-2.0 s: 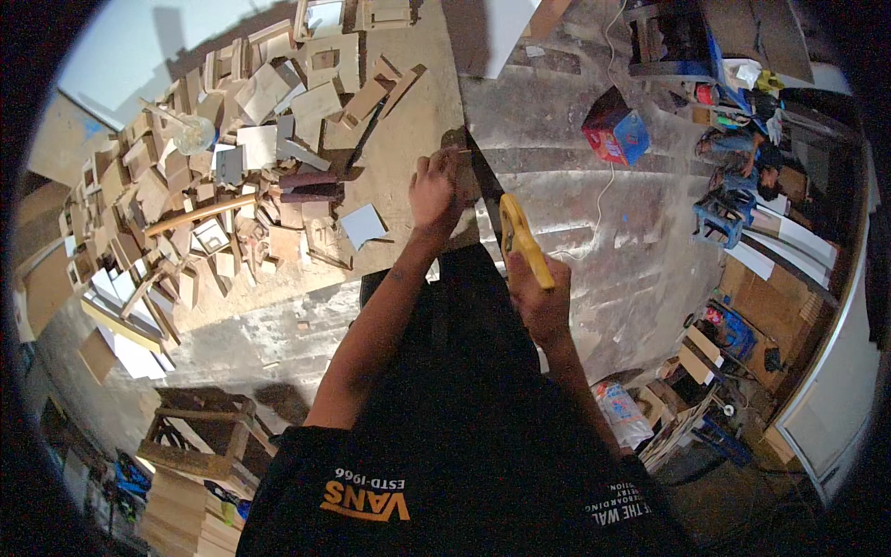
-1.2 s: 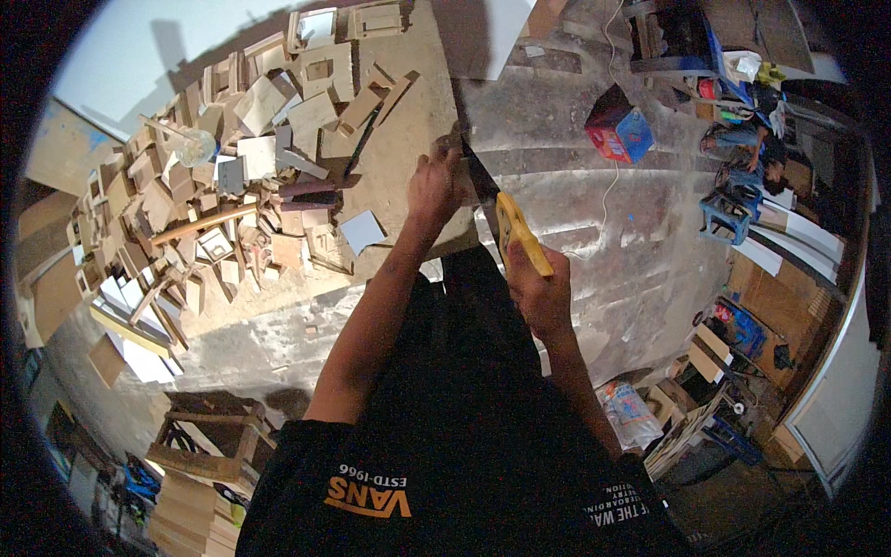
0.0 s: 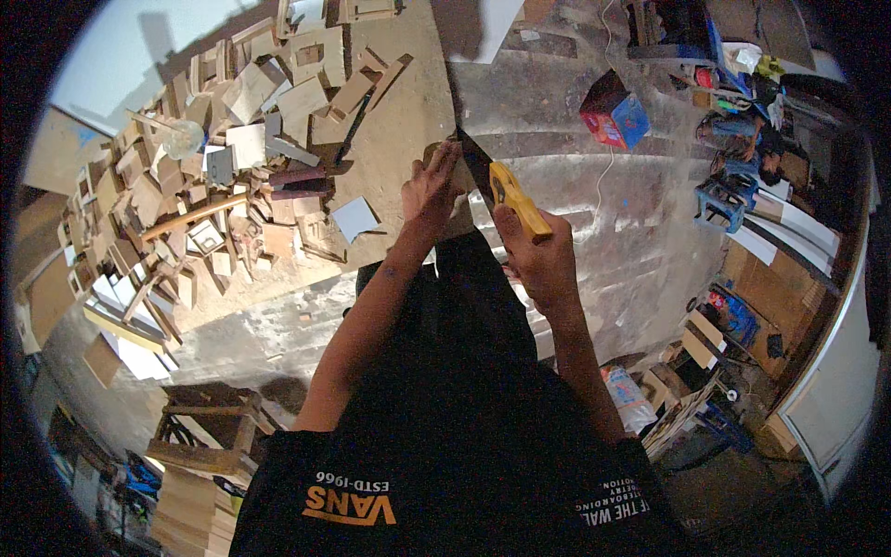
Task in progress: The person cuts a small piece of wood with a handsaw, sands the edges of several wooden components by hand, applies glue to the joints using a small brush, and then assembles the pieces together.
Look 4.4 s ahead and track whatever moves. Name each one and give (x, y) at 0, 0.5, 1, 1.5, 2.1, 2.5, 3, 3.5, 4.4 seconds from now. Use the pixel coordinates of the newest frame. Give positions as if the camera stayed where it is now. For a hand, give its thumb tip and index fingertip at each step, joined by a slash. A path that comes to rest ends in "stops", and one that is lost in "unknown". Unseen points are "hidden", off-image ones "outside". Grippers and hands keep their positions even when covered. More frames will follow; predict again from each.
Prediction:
handsaw with yellow handle: (490, 173) (488, 176) (496, 180) (490, 175) (501, 200) (510, 218) (492, 193) (501, 211) (477, 175)
right hand: (498, 208)/(507, 239) (497, 207)/(504, 241) (504, 214)/(509, 248) (498, 204)/(508, 240) (515, 246)/(520, 274) (524, 264)/(530, 298) (498, 233)/(503, 260) (511, 267)/(517, 292) (485, 211)/(492, 238)

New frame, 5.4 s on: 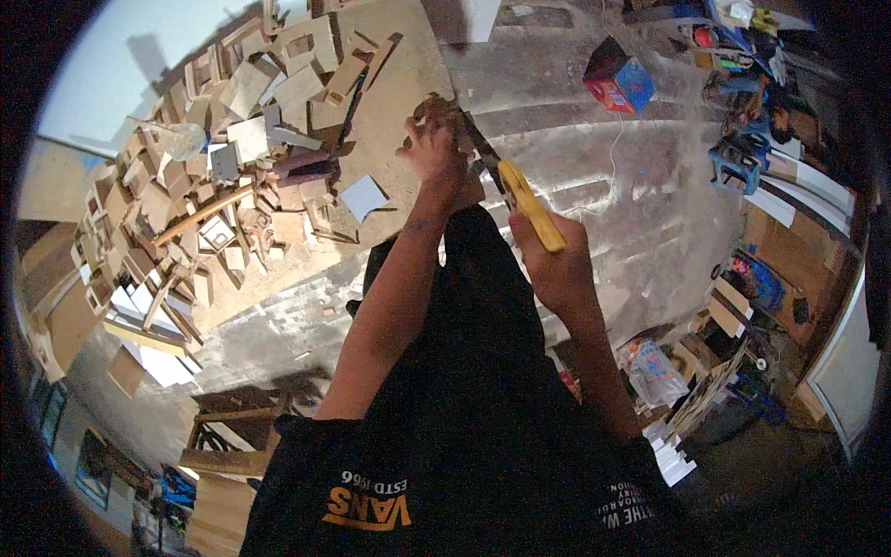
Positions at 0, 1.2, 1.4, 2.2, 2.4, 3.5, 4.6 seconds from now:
handsaw with yellow handle: (497, 167) (503, 162) (500, 165) (498, 164) (488, 151) (485, 157) (492, 148)
right hand: (512, 213)/(522, 240) (517, 198)/(527, 231) (512, 203)/(523, 237) (501, 202)/(511, 226) (497, 193)/(510, 217) (489, 206)/(499, 230) (504, 190)/(517, 221)

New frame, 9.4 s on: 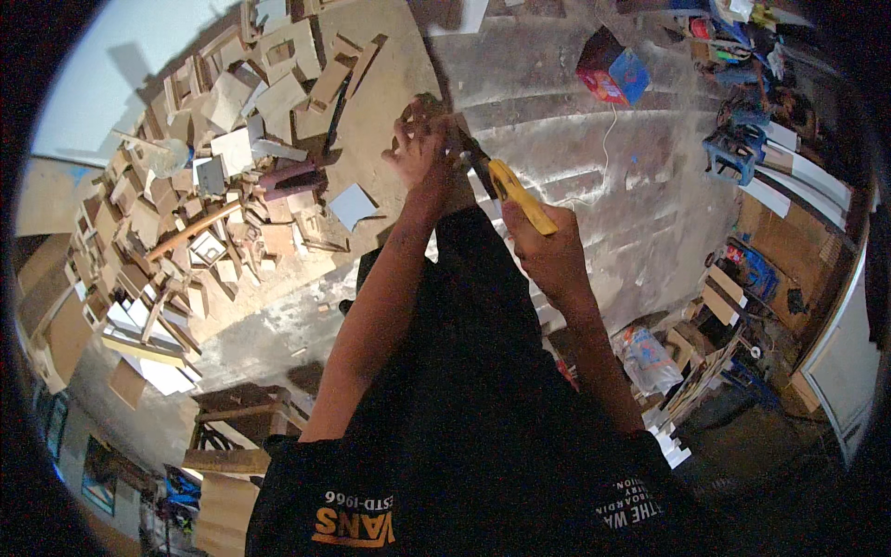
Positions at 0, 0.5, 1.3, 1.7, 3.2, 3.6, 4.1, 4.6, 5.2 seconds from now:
handsaw with yellow handle: (487, 164) (497, 187) (481, 179) (491, 181) (518, 172) (531, 152) (450, 133) (418, 129) (407, 124)
small flat wood piece: (441, 127) (440, 126) (438, 123) (442, 124) (426, 130) (440, 136) (398, 226) (325, 287) (395, 227)
left hand: (453, 161)/(446, 123) (449, 153)/(443, 114) (447, 156)/(444, 119) (446, 153)/(447, 117) (434, 159)/(411, 108) (447, 171)/(412, 106) (437, 253)/(309, 205) (368, 323)/(248, 257) (404, 268)/(298, 218)
right hand: (504, 203)/(514, 235) (516, 234)/(528, 261) (495, 236)/(505, 256) (501, 229)/(512, 250) (530, 203)/(533, 227) (541, 189)/(548, 211) (439, 224)/(460, 216) (399, 213)/(409, 201) (396, 256)/(385, 213)

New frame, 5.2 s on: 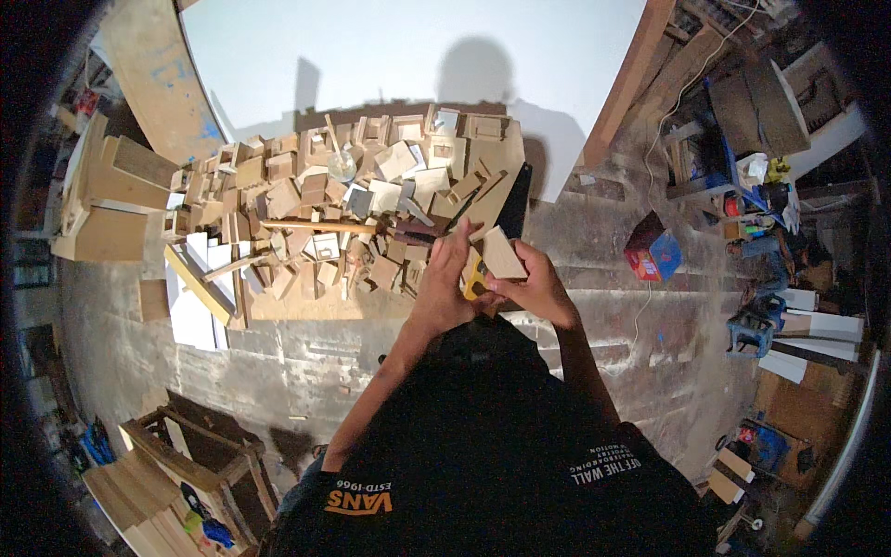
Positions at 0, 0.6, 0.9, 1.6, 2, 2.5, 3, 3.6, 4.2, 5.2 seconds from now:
small flat wood piece: (501, 255) (452, 279) (350, 311) (268, 284) (289, 278) (331, 250) (384, 242) (386, 227) (339, 214) (278, 222)
folded maroon sandpaper: (416, 231) (416, 231) (416, 231) (405, 225) (294, 244) (380, 252) (441, 238) (418, 227) (363, 228) (297, 260)
left hand: (495, 286)/(467, 215) (409, 262)/(460, 264) (303, 303)/(348, 287) (235, 265)/(286, 259) (270, 224)/(311, 227) (303, 207)/(351, 214) (352, 197)/(401, 202) (349, 196)/(395, 201) (316, 188)/(363, 202) (268, 202)/(269, 210)
right hand: (491, 280)/(493, 252) (505, 288)/(498, 287) (500, 278)/(500, 284) (409, 236)/(413, 226) (301, 274)/(279, 266) (385, 278)/(371, 266) (447, 272)/(426, 247) (434, 270)/(408, 242) (378, 271)/(357, 245) (308, 280)/(290, 268)

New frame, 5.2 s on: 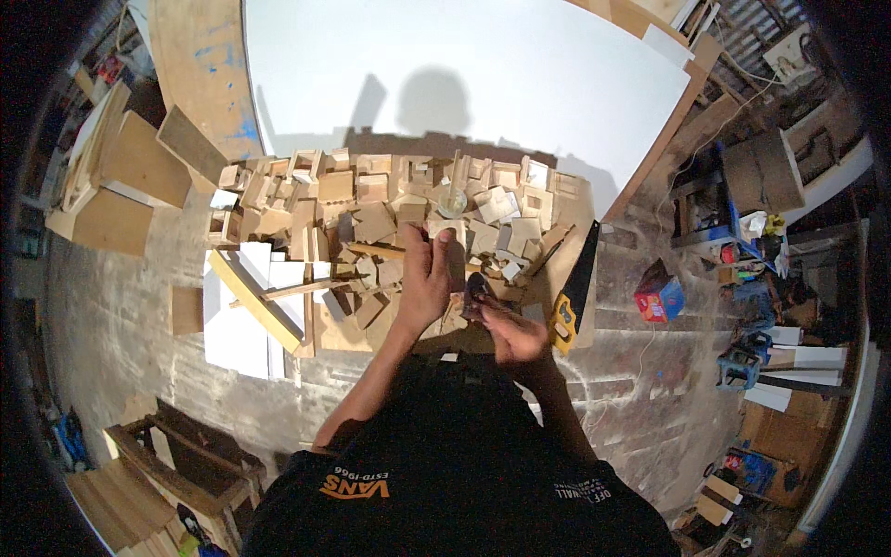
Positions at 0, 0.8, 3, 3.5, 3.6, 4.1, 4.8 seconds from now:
small flat wood piece: (451, 255) (510, 286) (506, 292) (504, 297) (501, 298) (495, 355) (509, 362)
folded maroon sandpaper: (477, 297) (515, 242) (515, 253) (532, 288) (495, 307) (508, 335) (542, 284)
left hand: (444, 233)/(436, 240) (512, 263)/(499, 259) (486, 278)/(478, 276) (489, 293)/(481, 295) (484, 305)/(474, 304) (479, 346)/(477, 346) (410, 338)/(402, 308)
right hand: (489, 318)/(478, 305) (525, 263)/(523, 251) (519, 274)/(506, 266) (549, 306)/(541, 289) (523, 323)/(511, 305) (521, 349)/(508, 321) (510, 379)/(510, 346)

